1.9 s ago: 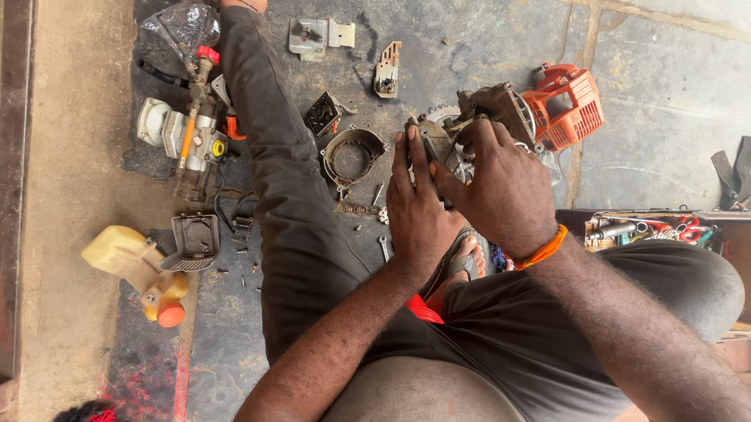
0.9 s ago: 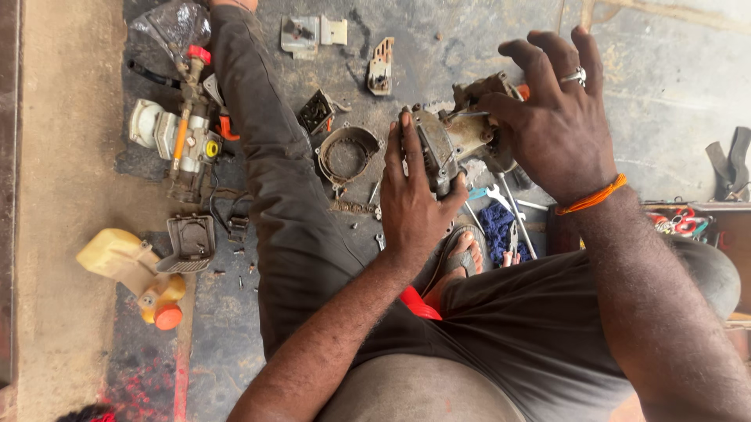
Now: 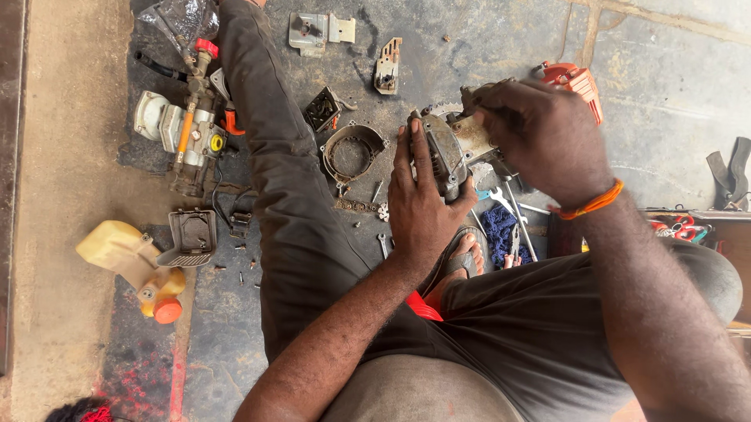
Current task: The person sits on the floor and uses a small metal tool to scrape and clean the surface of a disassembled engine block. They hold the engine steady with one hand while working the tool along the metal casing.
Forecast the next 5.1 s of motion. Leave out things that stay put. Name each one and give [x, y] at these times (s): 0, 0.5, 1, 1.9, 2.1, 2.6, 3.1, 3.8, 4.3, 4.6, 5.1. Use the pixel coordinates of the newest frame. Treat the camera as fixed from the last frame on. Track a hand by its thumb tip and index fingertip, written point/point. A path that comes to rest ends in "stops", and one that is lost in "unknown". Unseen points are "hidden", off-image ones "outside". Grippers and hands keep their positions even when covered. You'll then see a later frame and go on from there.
metal hex key: [467, 115] [467, 147] [467, 146] [456, 147] [453, 152] [471, 120] [473, 129] [468, 123] [470, 149] [456, 149] [456, 149]
right hand: [478, 115]/[482, 104] [469, 118]/[482, 127] [467, 115]/[480, 123] [457, 118]/[477, 127] [448, 145]/[488, 140] [489, 160]/[483, 134] [476, 141]/[470, 126] [473, 122]/[487, 128] [467, 115]/[476, 117] [463, 121]/[477, 132] [452, 120]/[472, 130]

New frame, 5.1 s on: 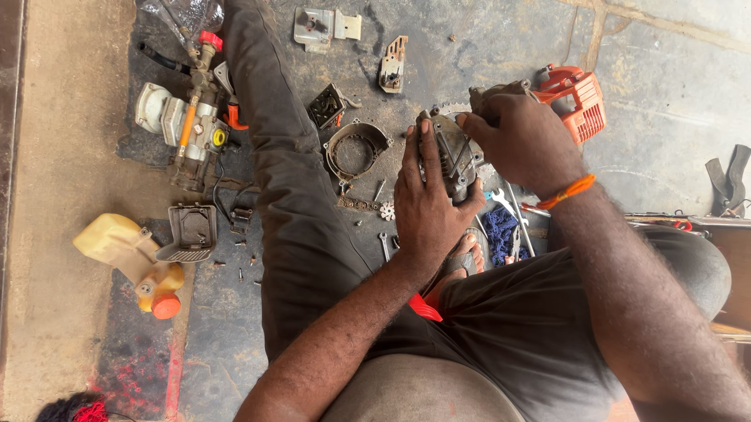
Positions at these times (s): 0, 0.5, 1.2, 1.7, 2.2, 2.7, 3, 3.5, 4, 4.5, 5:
metal hex key: [461, 149] [470, 144] [470, 127] [484, 147] [476, 151] [474, 149] [466, 146] [462, 147] [461, 144] [473, 121] [470, 128]
right hand: [459, 120]/[478, 130] [462, 164]/[480, 142] [477, 138]/[480, 121] [482, 124]/[489, 121] [476, 119]/[487, 130] [476, 121]/[490, 131] [467, 122]/[481, 129] [465, 119]/[480, 131] [437, 174]/[484, 148] [496, 160]/[482, 132] [480, 134]/[480, 117]

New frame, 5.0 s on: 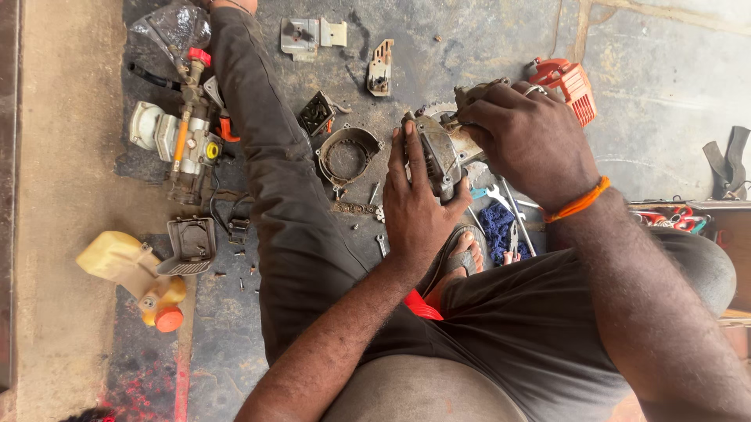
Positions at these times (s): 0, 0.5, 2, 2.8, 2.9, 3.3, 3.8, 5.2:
metal hex key: [456, 125] [456, 115] [450, 146] [458, 121] [469, 119] [459, 122] [459, 116] [465, 147]
right hand: [467, 131]/[466, 114] [472, 114]/[468, 104] [454, 120]/[469, 123] [469, 161]/[468, 129] [495, 142]/[483, 119] [467, 147]/[466, 118] [470, 119]/[471, 106] [469, 115]/[480, 132]

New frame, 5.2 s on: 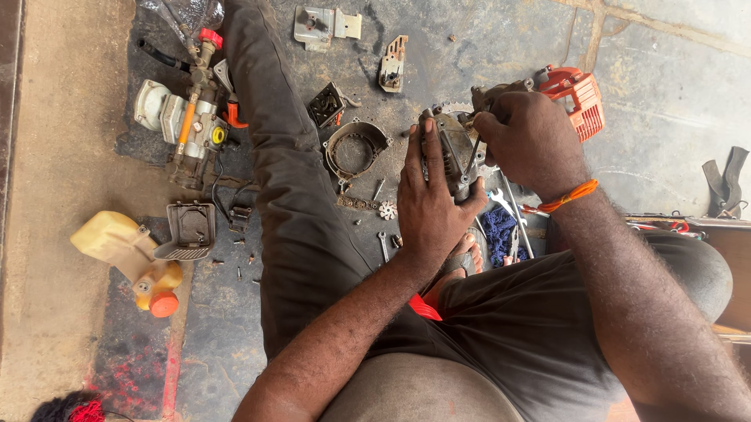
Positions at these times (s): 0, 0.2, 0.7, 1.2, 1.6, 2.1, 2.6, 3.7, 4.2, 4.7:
metal hex key: [475, 149] [466, 143] [470, 141] [473, 121] [480, 132] [475, 119] [476, 149] [464, 146] [467, 148] [498, 114]
left hand: [482, 181]/[428, 126] [480, 181]/[429, 125] [496, 191]/[428, 127] [475, 181]/[421, 123] [476, 182]/[425, 128] [476, 177]/[425, 126] [478, 179]/[426, 126] [481, 182]/[427, 127] [496, 192]/[428, 127] [475, 176]/[424, 120]
right hand: [482, 117]/[492, 135] [467, 125]/[466, 122] [446, 161]/[488, 138] [489, 160]/[480, 127] [486, 151]/[482, 120] [491, 122]/[486, 106] [480, 123]/[490, 122] [468, 122]/[483, 127] [450, 174]/[483, 146] [513, 116]/[496, 90]

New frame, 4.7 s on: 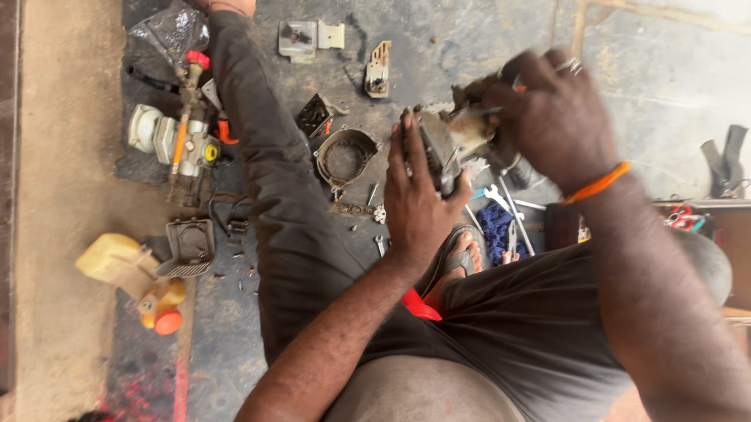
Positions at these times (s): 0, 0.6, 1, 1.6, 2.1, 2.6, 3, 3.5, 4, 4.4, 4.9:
metal hex key: [481, 111] [459, 119] [455, 121] [462, 150] [453, 147] [457, 144] [470, 119] [486, 120] [456, 120] [459, 120] [463, 118]
left hand: [463, 174]/[407, 123] [464, 175]/[409, 125] [464, 176]/[410, 127] [471, 177]/[412, 128] [472, 180]/[413, 129] [489, 191]/[413, 129] [463, 177]/[407, 125] stops
right hand: [496, 112]/[477, 88] [465, 121]/[467, 108] [470, 121]/[479, 121] [460, 119]/[473, 121] [453, 121]/[472, 129] [437, 174]/[472, 126] [493, 124]/[481, 115] [496, 127]/[486, 103] [470, 129]/[471, 113] [476, 112]/[464, 110] [475, 121]/[477, 101]

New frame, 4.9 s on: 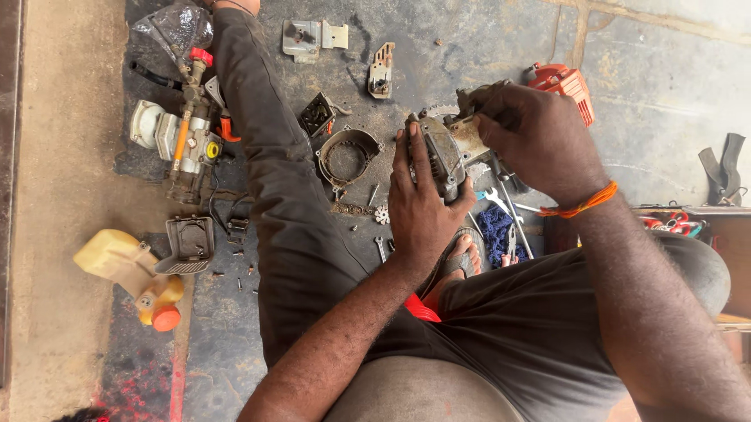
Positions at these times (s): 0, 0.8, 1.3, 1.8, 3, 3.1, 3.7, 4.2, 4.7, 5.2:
metal hex key: [467, 120] [455, 145] [452, 146] [457, 147] [476, 128] [479, 150] [467, 148] [456, 147] [462, 143] [483, 120]
left hand: [468, 178]/[413, 127] [473, 181]/[415, 130] [473, 181]/[416, 129] [489, 190]/[417, 128] [470, 179]/[415, 128] [471, 179]/[415, 128] [474, 180]/[418, 128] [474, 180]/[419, 129] [490, 191]/[418, 131] [469, 179]/[414, 128]
right hand: [479, 123]/[481, 103] [461, 121]/[463, 121] [450, 120]/[457, 124] [443, 173]/[476, 143] [483, 123]/[487, 108] [473, 119]/[481, 112] [467, 116]/[482, 126] [460, 119]/[476, 130] [443, 165]/[477, 136] [489, 142]/[487, 116]

